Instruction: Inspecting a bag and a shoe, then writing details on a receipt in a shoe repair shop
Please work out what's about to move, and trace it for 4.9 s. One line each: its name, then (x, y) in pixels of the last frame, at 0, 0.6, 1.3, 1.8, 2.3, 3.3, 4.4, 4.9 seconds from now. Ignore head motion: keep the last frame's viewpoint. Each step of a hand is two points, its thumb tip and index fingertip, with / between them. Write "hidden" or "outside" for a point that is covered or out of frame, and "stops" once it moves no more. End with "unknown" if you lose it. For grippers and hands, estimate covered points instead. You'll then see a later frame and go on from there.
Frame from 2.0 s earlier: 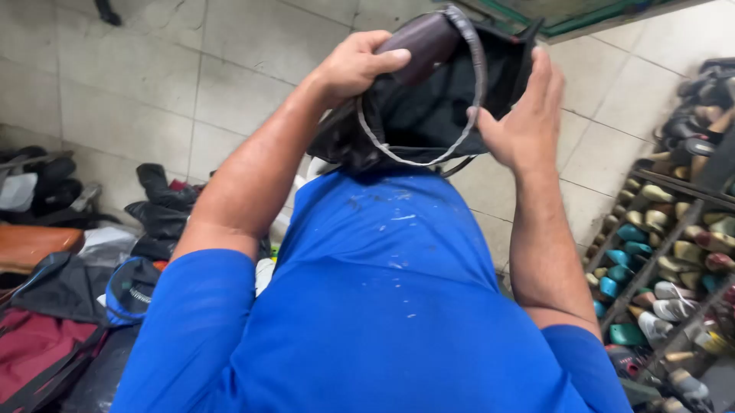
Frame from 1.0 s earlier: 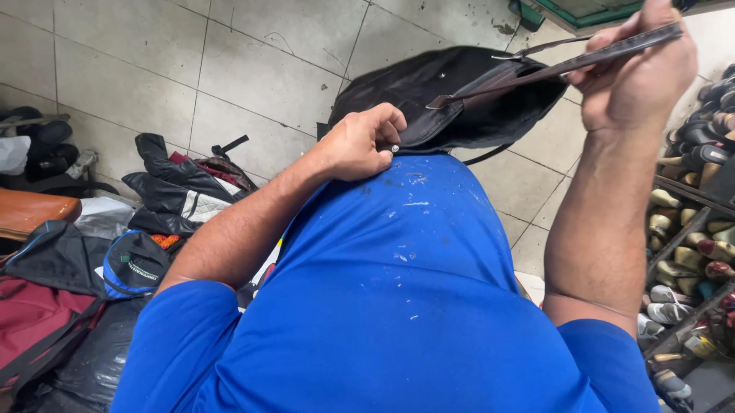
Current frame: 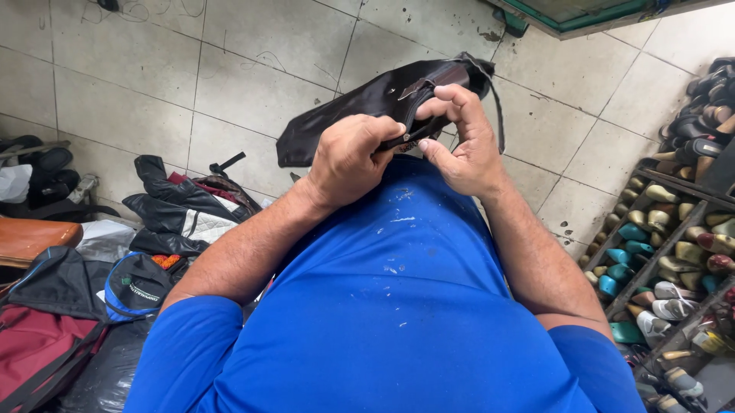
black tote bag: (373, 109) (376, 111) (373, 117) (307, 163) (162, 141) outside outside outside
left hand: (397, 137)/(403, 126) (404, 139)/(398, 128) (360, 152)/(336, 140) (277, 172)/(221, 170) (61, 142)/(8, 151) outside outside outside
right hand: (421, 142)/(439, 88) (434, 119)/(456, 102) (439, 126)/(447, 93) (354, 124)/(337, 74) (189, 94)/(130, 34) outside outside outside

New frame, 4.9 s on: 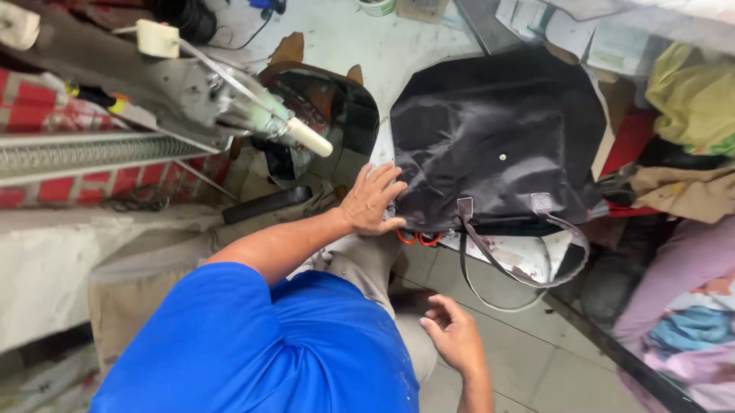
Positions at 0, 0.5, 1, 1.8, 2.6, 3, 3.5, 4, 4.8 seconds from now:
black tote bag: (496, 140) (393, 182) stops
purple bowl of bobbins: hidden hidden hidden hidden outside (380, 125) (371, 190) stops
left hand: (404, 224)/(404, 185) (407, 226)/(408, 191) (360, 139)/(360, 141) (387, 46)/(374, 24) (395, 26)/(381, 17) (378, 147)/(363, 141) (360, 203)/(352, 196) stops
right hand: (423, 321)/(427, 302) (407, 278)/(416, 265) (338, 272)/(347, 262) (410, 188)/(435, 175) (416, 185)/(442, 173) (416, 186)/(447, 179) (433, 216)/(449, 211) (366, 228)/(370, 209) (377, 228)/(380, 203)

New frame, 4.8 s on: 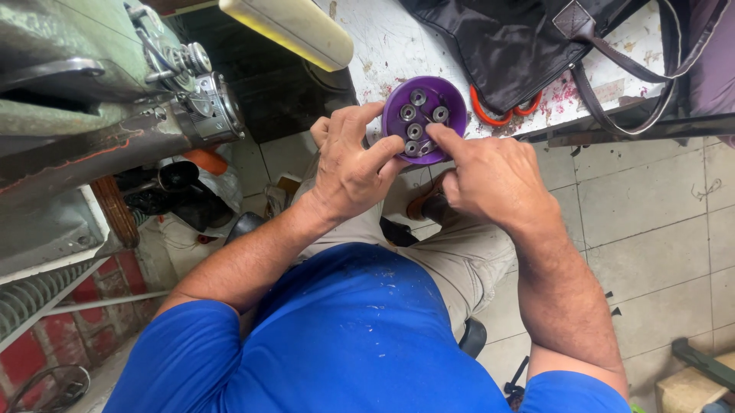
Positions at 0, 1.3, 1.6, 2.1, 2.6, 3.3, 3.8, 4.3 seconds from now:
purple bowl of bobbins: (425, 119) (428, 113) (427, 113) (425, 114) (425, 114) (433, 116) (422, 122) (394, 7)
small metal zipper slider: hidden hidden (449, 143) (456, 123) (469, 111) (437, 97) (371, 146) hidden
left hand: (411, 152)/(396, 150) (413, 150)/(401, 141) (406, 150)/(402, 139) (415, 156)/(400, 140) (437, 163)/(403, 118) (440, 100)/(428, 105) (368, 161)/(341, 171) (338, 218)/(329, 231)
right hand: (460, 172)/(431, 135) (454, 165)/(433, 147) (437, 157)/(431, 157) (455, 124)/(453, 120) (470, 116)/(472, 102) (432, 117)/(439, 90) (411, 168)/(444, 126) (401, 76)/(416, 60)

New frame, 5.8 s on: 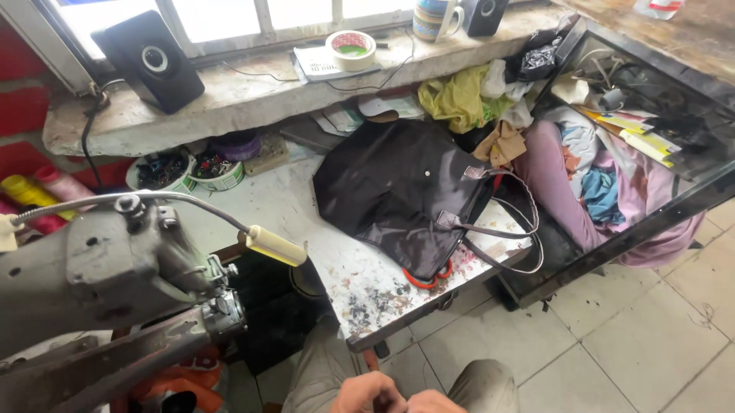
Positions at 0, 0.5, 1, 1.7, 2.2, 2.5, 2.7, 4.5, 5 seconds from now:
left hand: (405, 398)/(391, 410) (469, 298)/(456, 283) (459, 288)/(445, 245) (634, 270)/(644, 272) (426, 309)/(428, 309) (396, 328)/(398, 329) (406, 334)/(408, 333) unknown

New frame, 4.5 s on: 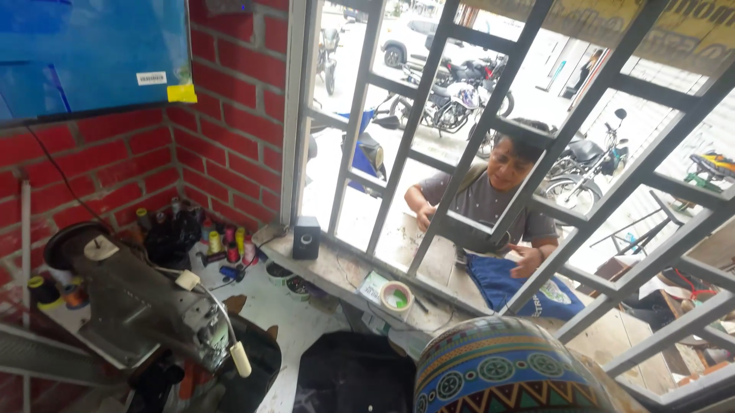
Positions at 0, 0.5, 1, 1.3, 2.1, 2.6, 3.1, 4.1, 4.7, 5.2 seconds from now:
patterned mug: hidden hidden (412, 327) (331, 344) (299, 317) (299, 316) (299, 316) (299, 316) hidden hidden

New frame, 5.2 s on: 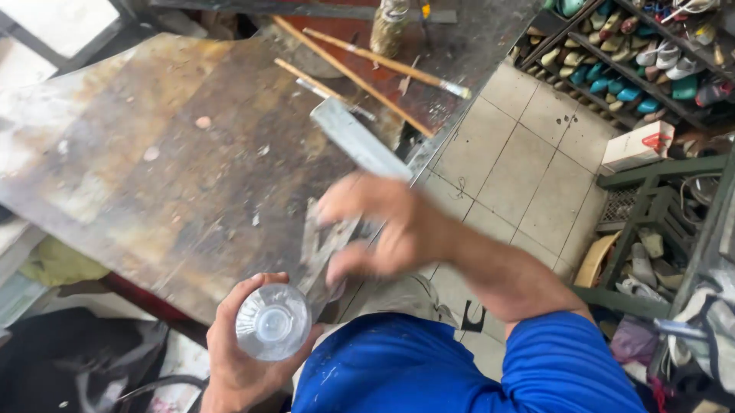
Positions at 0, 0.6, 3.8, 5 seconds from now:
clear plastic bottle: (273, 321) (487, 84) hidden hidden
left hand: (319, 330)/(258, 278) (541, 71)/(498, 26) (369, 221)/(325, 191) outside
right hand: (339, 260)/(325, 210) outside unknown

